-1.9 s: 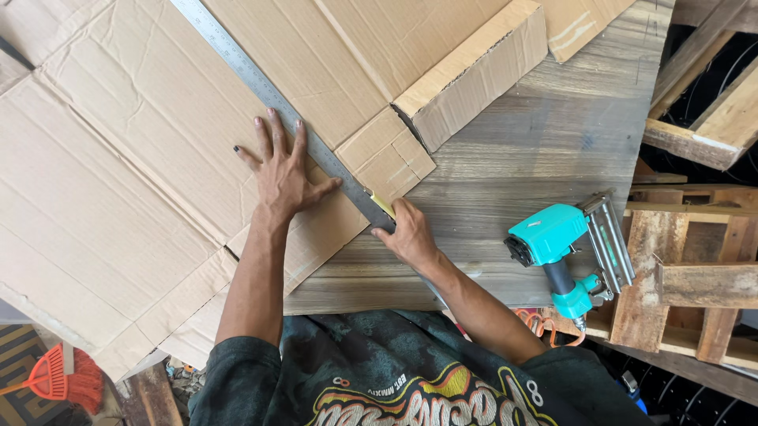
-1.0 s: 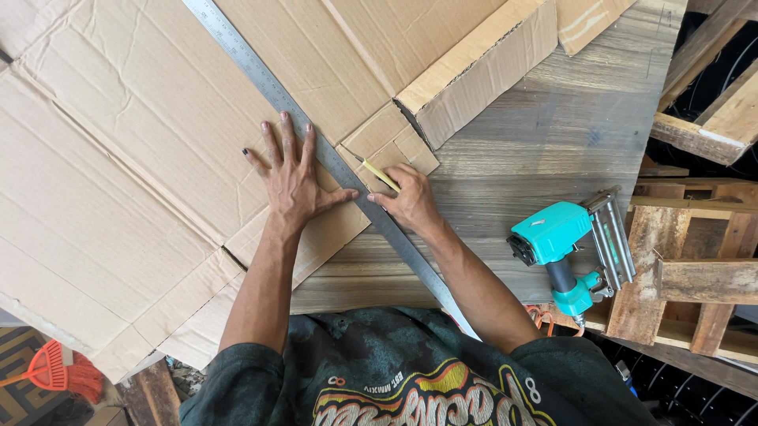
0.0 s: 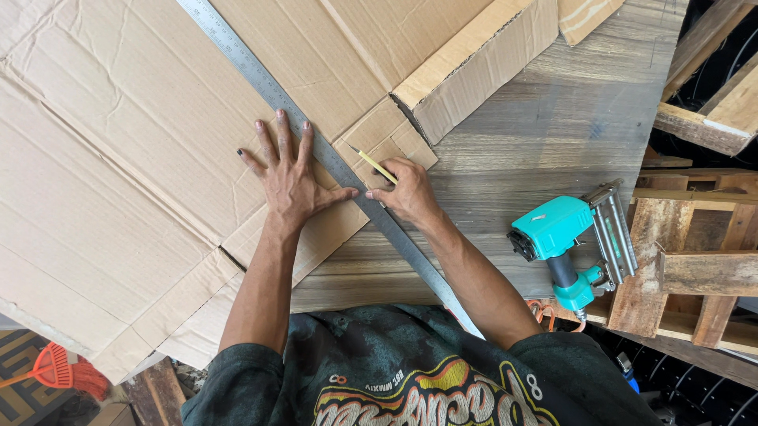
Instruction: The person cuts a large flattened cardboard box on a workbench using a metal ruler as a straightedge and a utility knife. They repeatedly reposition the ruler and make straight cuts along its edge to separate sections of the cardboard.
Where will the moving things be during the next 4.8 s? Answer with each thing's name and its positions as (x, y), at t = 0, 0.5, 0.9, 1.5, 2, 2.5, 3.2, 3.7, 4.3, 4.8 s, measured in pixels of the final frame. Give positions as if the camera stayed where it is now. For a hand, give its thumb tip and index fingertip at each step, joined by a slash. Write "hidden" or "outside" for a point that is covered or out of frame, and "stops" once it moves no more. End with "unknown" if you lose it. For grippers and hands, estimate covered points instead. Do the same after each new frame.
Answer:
long metal ruler: (329, 159) (331, 159) (331, 159) (329, 160) (330, 160) (331, 160) (332, 160) (330, 161) (328, 160) (320, 146)
yellow and black utility knife: (384, 173) (384, 171) (384, 171) (385, 173) (384, 172) (386, 171) (386, 169) (384, 168) (372, 159) (324, 104)
left hand: (361, 193)/(309, 123) (360, 192)/(310, 124) (360, 193)/(308, 124) (359, 193)/(308, 124) (360, 195)/(309, 125) (360, 193)/(307, 123) (361, 193)/(307, 124) (359, 195)/(301, 122) (351, 184)/(296, 123) (279, 110)/(286, 109)
right hand: (372, 192)/(373, 171) (373, 192)/(374, 171) (372, 192)/(373, 171) (373, 193)/(373, 172) (372, 193)/(373, 171) (376, 197)/(374, 175) (381, 198)/(376, 175) (372, 186)/(373, 174) (364, 173)/(371, 174) (322, 116)/(326, 120)

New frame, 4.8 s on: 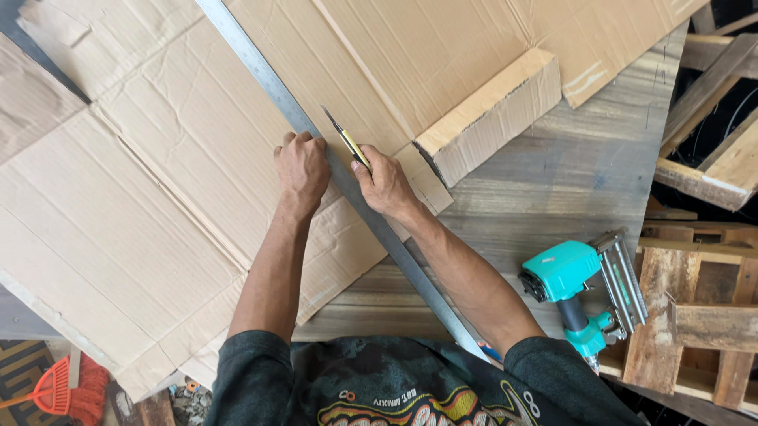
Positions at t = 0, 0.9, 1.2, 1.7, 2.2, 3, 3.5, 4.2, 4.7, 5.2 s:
long metal ruler: (348, 187) (336, 167) (321, 149) (314, 138) (315, 142) (314, 140) (318, 144) (308, 132) stops
yellow and black utility knife: (358, 151) (272, 17) outside (246, 5) (252, 17) (254, 18) outside outside outside outside
left hand: (316, 154)/(322, 154) (274, 91)/(242, 39) (274, 89)/(224, 15) (263, 61)/(226, 16) (242, 41)/(233, 22) (235, 36)/(230, 19) (272, 88)/(229, 23) stops
right hand: (356, 162)/(358, 165) (273, 27)/(273, 27) outside (241, 16)/(229, 3) (245, 27)/(231, 16) (249, 31)/(233, 14) (245, 12)/outside outside outside outside

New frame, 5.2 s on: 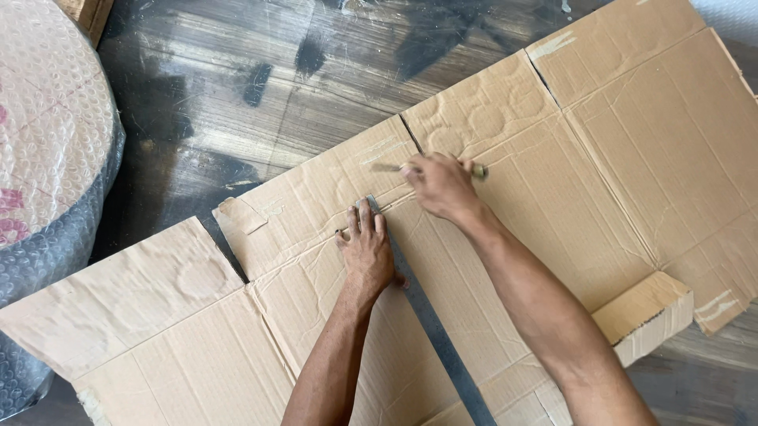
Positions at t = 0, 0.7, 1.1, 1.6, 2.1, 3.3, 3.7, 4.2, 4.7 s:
flattened cardboard box: (450, 284) (457, 281) (452, 311) (435, 327) (463, 377) outside outside outside outside
long metal ruler: (441, 340) (443, 373) outside outside outside outside outside outside outside
yellow and black utility knife: (432, 169) (424, 333) (392, 363) (382, 414) outside outside outside outside outside
left hand: (409, 286)/(377, 221) (394, 346)/(357, 298) outside outside outside/(147, 413) outside outside outside outside
right hand: (407, 176)/(407, 171) (409, 343)/(424, 328) (393, 370)/(395, 357) (376, 419)/(383, 406) outside outside outside outside outside

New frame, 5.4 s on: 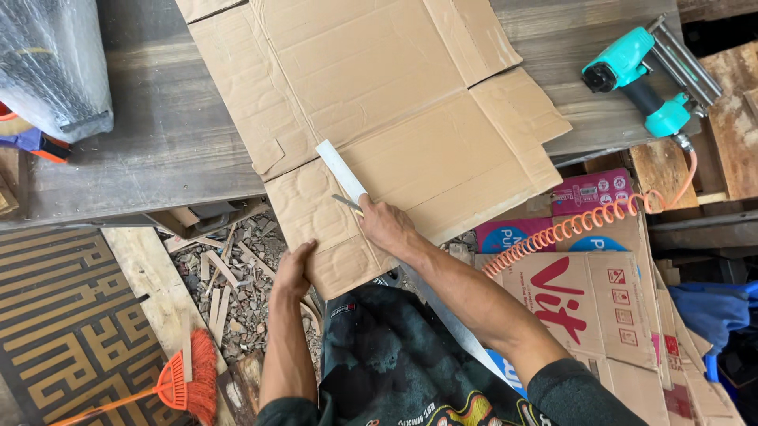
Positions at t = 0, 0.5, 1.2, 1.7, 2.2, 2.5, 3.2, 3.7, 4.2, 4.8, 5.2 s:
flattened cardboard box: (361, 83) (338, 85) (393, 59) (479, 7) (461, 9) outside outside outside outside outside (472, 11)
long metal ruler: (422, 282) (395, 311) (469, 295) (561, 249) (543, 231) (493, 198) (399, 99) (392, 78) (386, 77) (397, 67) (417, 106)
yellow and black utility knife: (367, 215) (352, 236) (438, 204) (527, 176) (505, 153) (446, 115) (369, 34) (365, 20) (358, 22) (376, 27) (388, 30)
left hand: (318, 238)/(313, 239) (291, 247)/(296, 253) (370, 210)/(380, 212) (493, 168)/(495, 169) (415, 135)/(395, 145) (365, 97)/(340, 114) outside/(271, 6) outside outside (252, 14)/outside (261, 10)/(250, 42)
right hand: (359, 218)/(365, 214) (346, 240)/(352, 235) (430, 208)/(439, 199) (523, 179)/(521, 170) (505, 159)/(501, 152) (449, 120)/(445, 115) (367, 41)/(369, 35) (362, 25)/(364, 19) (353, 28)/(357, 23) (366, 6)/(369, 3) (400, 36)/(400, 49)

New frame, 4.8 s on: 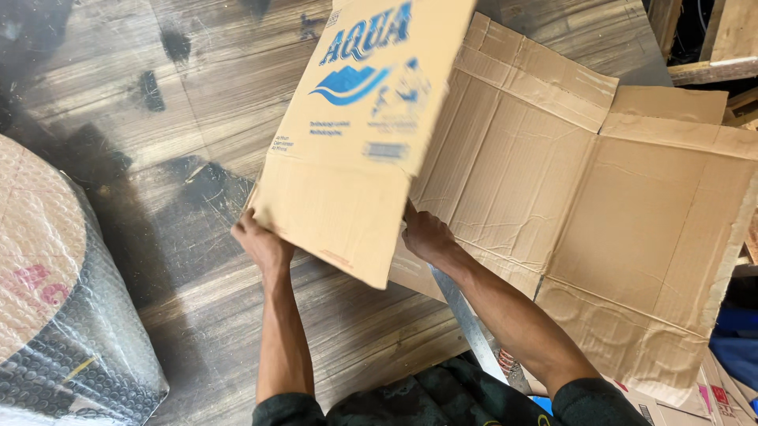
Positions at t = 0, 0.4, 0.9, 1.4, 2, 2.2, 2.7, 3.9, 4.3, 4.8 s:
flattened cardboard box: (486, 178) (501, 193) (499, 189) (367, 151) (282, 117) (284, 125) (307, 120) (365, 161) (377, 165) (372, 164)
long metal ruler: (455, 298) (475, 313) (476, 313) (464, 302) (461, 296) (467, 301) (478, 298) (510, 327) (511, 320) (520, 288)
yellow and black utility knife: (411, 232) (425, 234) (441, 236) (425, 236) (411, 234) (415, 236) (433, 235) (448, 286) (442, 274) (408, 259)
left hand: (277, 235)/(263, 213) (291, 241)/(279, 256) (332, 227)/(326, 230) (205, 215)/(198, 219) (237, 210)/(178, 230) (314, 226)/(280, 246) (335, 208)/(314, 209) (363, 243)/(349, 238) (404, 268)/(384, 255) (445, 293)/(385, 260)
right hand: (405, 232)/(404, 222) (437, 237)/(437, 241) (436, 245)/(440, 231) (422, 244)/(423, 231) (409, 245)/(410, 233) (414, 247)/(413, 236) (432, 245)/(432, 236) (452, 288)/(445, 280) (444, 279)/(437, 270) (407, 258)/(400, 258)

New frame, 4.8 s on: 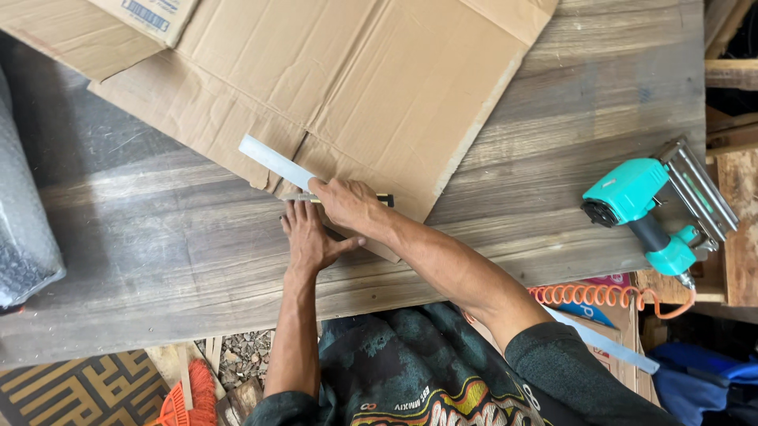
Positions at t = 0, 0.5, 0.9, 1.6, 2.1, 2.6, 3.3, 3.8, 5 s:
long metal ruler: (444, 258) (403, 236) (385, 230) (394, 217) (394, 210) (394, 212) (392, 208) stops
yellow and black utility knife: (332, 199) (312, 184) (344, 182) (424, 216) (428, 228) stops
left hand: (365, 245)/(313, 197) (357, 215)/(290, 182) (334, 188)/(295, 161) (391, 206)/(341, 157) (394, 217)/(351, 167) (391, 220)/(363, 174) stops
right hand: (331, 198)/(323, 195) (312, 190)/(304, 182) (338, 186)/(329, 177) (406, 236)/(410, 207) (411, 233)/(412, 218) stops

